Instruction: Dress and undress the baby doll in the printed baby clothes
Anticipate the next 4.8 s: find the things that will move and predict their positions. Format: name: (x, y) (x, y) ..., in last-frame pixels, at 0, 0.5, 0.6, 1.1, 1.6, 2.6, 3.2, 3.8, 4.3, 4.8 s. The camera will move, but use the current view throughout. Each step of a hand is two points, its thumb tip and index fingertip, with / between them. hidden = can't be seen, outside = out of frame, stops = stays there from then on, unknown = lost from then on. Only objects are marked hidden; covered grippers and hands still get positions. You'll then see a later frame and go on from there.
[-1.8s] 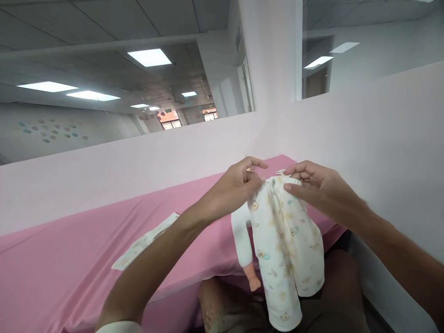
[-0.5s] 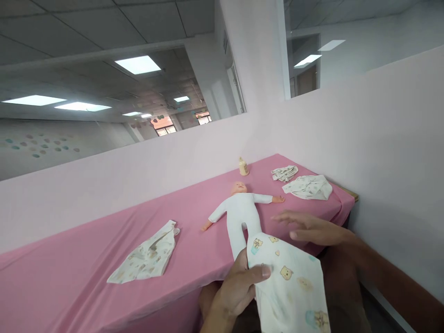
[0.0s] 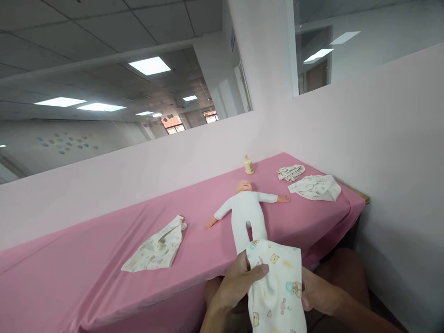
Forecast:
bear-print baby pants: (276, 287) (266, 296) (269, 286) (266, 283) (259, 274) (183, 207) stops
right hand: (308, 314)/(266, 273) (275, 299)/(264, 284) (276, 286)/(267, 273) (269, 288)/(261, 273) (269, 281)/(262, 270) (272, 267)/(270, 273) (274, 272)/(273, 279) (274, 272)/(275, 277) (273, 271)/(274, 279) (315, 198)/(315, 189)

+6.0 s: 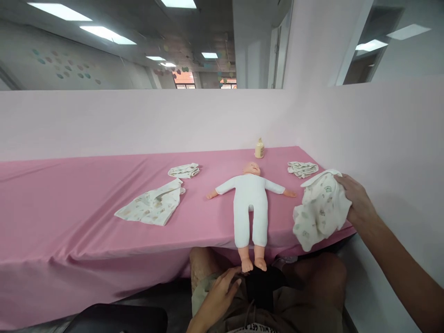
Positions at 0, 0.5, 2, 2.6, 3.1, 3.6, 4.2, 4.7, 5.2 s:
printed long-sleeved baby shirt: (321, 209) (281, 230) (292, 276) hidden (324, 275) (256, 265) (278, 240) (263, 253) (226, 257)
left hand: (241, 281)/(244, 270) (280, 227)/(274, 226) (261, 300)/(259, 293) unknown
right hand: (331, 177)/(333, 179) (288, 198)/(287, 215) (313, 193)/(307, 197) (298, 233)/(287, 234) outside/(415, 213) (280, 237)/(271, 206) (299, 199)/(297, 191) (311, 232)/(315, 239) (282, 187)/(286, 195)

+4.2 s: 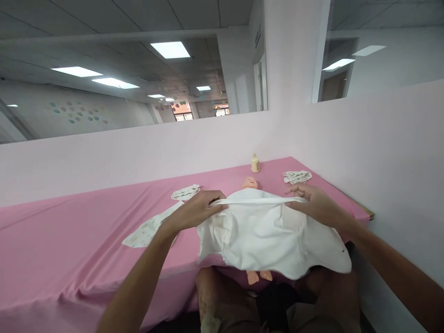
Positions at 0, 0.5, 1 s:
printed long-sleeved baby shirt: (267, 236) (256, 248) (229, 257)
left hand: (228, 203)/(224, 209) (196, 227)/(198, 228) (151, 216)/(150, 219)
right hand: (285, 202)/(284, 196) (296, 228)/(302, 235) (268, 194)/(274, 200)

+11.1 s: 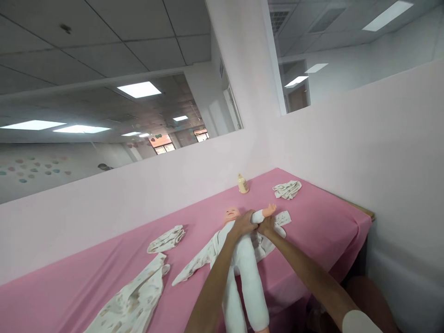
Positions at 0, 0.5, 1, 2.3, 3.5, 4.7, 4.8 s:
left hand: (256, 226)/(257, 216) (267, 213)/(266, 210) (264, 220)/(263, 222) (223, 253)/(220, 252) (226, 233)/(223, 245) (229, 224)/(231, 227) (230, 226)/(232, 227)

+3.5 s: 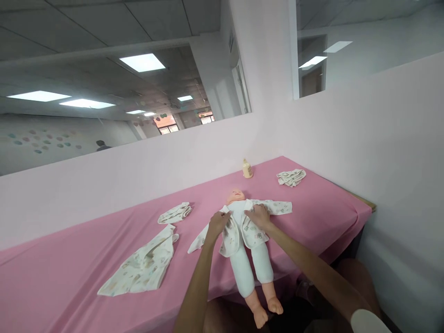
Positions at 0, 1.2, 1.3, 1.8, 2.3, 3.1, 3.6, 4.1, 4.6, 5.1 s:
left hand: (229, 212)/(226, 222) (232, 204)/(234, 207) (233, 206)/(235, 207) (234, 209)/(236, 209) (232, 206)/(235, 211) (233, 205)/(234, 209) (234, 213)/(235, 217) (229, 215)/(231, 220) (236, 214)/(239, 217) (235, 216)/(239, 220)
right hand: (246, 211)/(251, 213) (241, 200)/(239, 203) (239, 200)/(238, 203) (238, 205)/(232, 206) unknown

